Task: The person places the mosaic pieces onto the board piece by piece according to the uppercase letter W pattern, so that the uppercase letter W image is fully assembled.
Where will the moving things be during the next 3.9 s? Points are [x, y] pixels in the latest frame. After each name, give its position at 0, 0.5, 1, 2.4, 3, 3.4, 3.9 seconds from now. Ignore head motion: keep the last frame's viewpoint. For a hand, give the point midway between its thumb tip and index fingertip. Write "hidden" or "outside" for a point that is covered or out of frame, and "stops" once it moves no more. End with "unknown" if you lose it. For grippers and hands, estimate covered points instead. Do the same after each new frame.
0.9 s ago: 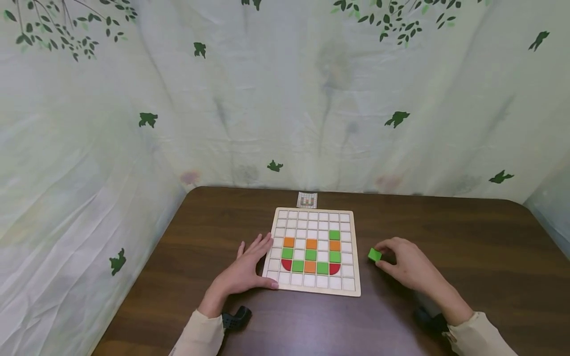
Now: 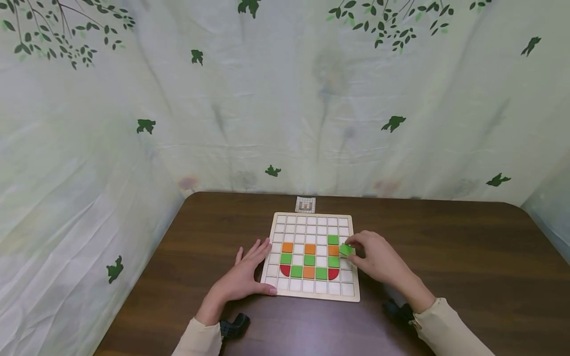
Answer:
green square mosaic tile: [346, 250] [331, 243] [315, 238] [289, 237] stops
right hand: [338, 252] [322, 245] [307, 239] [282, 235] stops

